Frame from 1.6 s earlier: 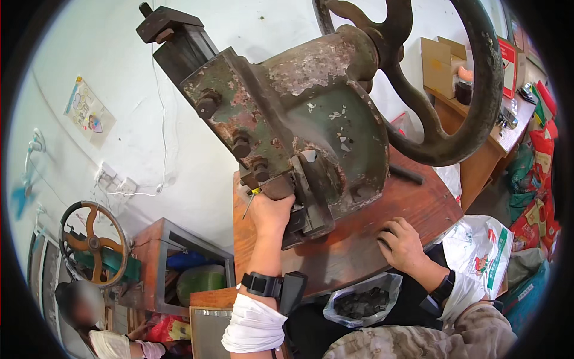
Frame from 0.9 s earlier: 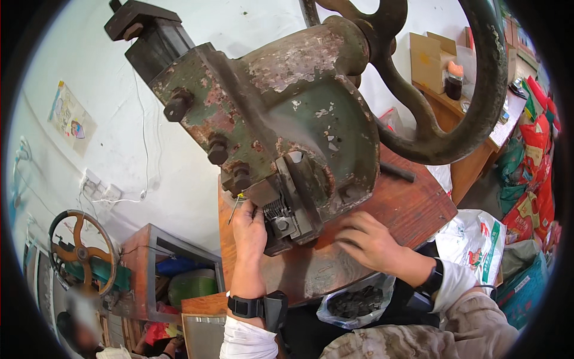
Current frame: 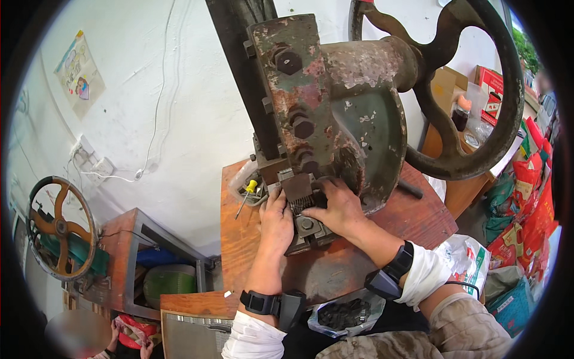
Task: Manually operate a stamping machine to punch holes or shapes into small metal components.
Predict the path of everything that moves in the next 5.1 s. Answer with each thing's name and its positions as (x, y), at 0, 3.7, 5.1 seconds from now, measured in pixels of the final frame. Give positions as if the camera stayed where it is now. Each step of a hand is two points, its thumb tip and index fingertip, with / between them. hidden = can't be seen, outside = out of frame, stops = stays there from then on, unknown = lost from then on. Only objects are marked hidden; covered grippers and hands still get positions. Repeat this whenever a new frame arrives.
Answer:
bundle of small metal strips: (301, 205) (248, 256) (314, 267)
left hand: (289, 206)/(286, 187) (258, 260)/(251, 252) (324, 274)/(303, 262)

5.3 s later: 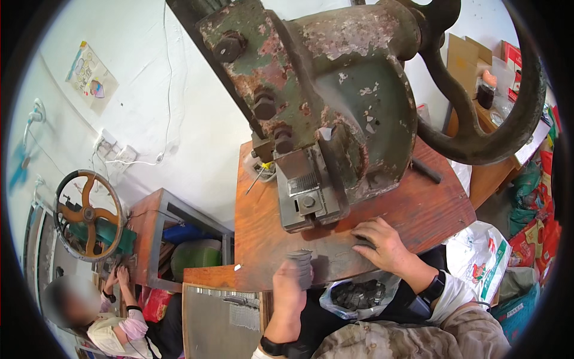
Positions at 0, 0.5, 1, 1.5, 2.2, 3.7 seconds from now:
bundle of small metal strips: (300, 267) (331, 302) hidden hidden hidden hidden
bundle of small metal strips: (236, 315) (236, 315) (236, 315) (230, 313) (224, 309) (301, 183)
left hand: (300, 262)/(303, 254) (323, 289)/(340, 294) (240, 314)/(228, 311) (244, 316)/(234, 309) (230, 313)/(224, 307) (292, 185)/(289, 166)
right hand: (355, 251)/(356, 233) (353, 249)/(352, 235) (361, 247)/(358, 236) (363, 245)/(360, 234) (361, 248)/(358, 236) (308, 192)/(322, 164)

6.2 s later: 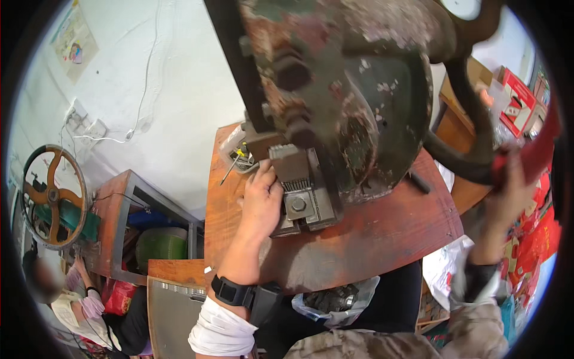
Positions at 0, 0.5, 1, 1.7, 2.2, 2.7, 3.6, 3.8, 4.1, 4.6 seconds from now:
large dark iron handwheel: (471, 54) hidden hidden (480, 67) stops
bundle of small metal strips: (295, 186) (293, 171) (255, 182) (299, 255) (306, 247) (276, 262) (259, 308) (287, 313) hidden hidden
left hand: (285, 182)/(289, 165) (304, 172)/(282, 153) (264, 198)/(248, 190) (302, 269)/(288, 248) (316, 255)/(294, 239) (284, 256)/(278, 251) (237, 292)/(265, 292) (268, 296)/(299, 299) (280, 305)/(277, 303) (218, 315)/(208, 310)

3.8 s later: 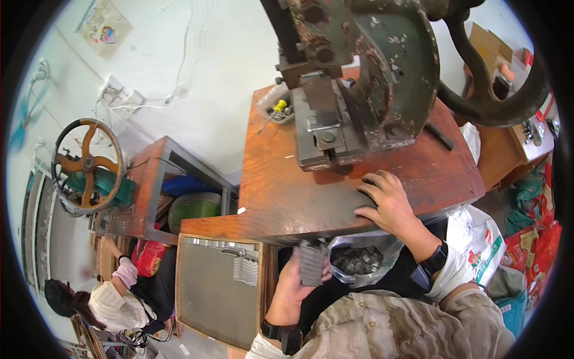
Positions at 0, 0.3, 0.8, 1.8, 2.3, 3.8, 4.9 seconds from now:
bundle of small metal strips: (240, 269) (240, 269) (240, 269) (238, 266) (269, 161) (322, 114) (303, 191)
left hand: (295, 243)/(324, 249) (306, 261)/(303, 260) (245, 273)/(236, 268) (246, 276)/(237, 267) (272, 180)/(268, 168) (313, 125)/(307, 113) (302, 210)/(289, 191)
right hand: (358, 213)/(363, 187) (363, 211)/(366, 187) (366, 210)/(367, 187) (367, 207)/(367, 185) (357, 215)/(360, 191) (353, 216)/(356, 194) (317, 210)/(329, 198)

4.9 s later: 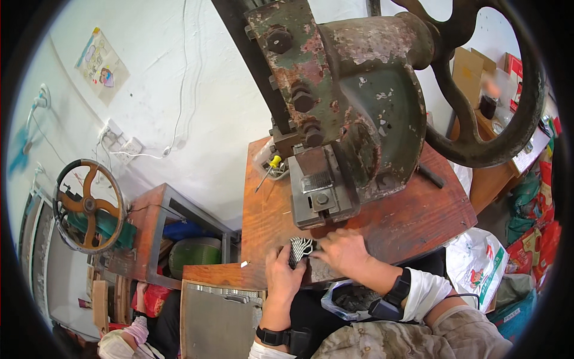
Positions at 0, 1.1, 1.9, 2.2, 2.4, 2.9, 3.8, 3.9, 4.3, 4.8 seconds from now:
large dark iron handwheel: (453, 49) (453, 49) (453, 49) (453, 49) (453, 49) (453, 49) (453, 49) (453, 49) (453, 49) (465, 47)
bundle of small metal strips: (300, 250) (276, 242) (312, 182) (314, 184) (318, 182) (320, 180) (320, 181) (321, 181) (322, 180) (328, 182)
left hand: (301, 260)/(287, 243) (280, 243)/(271, 239) (302, 176)/(306, 168) (299, 180)/(296, 166) (304, 179)/(303, 166) (306, 180)/(305, 166) (308, 183)/(308, 166) (307, 183)/(305, 165) (308, 185)/(311, 166) (308, 188)/(309, 171)
right hand: (315, 259)/(326, 248) (335, 258)/(332, 246) (337, 258)/(335, 247) (339, 212)/(344, 201) (328, 192)/(340, 177) (318, 191)/(335, 161) (324, 187)/(333, 159) stops

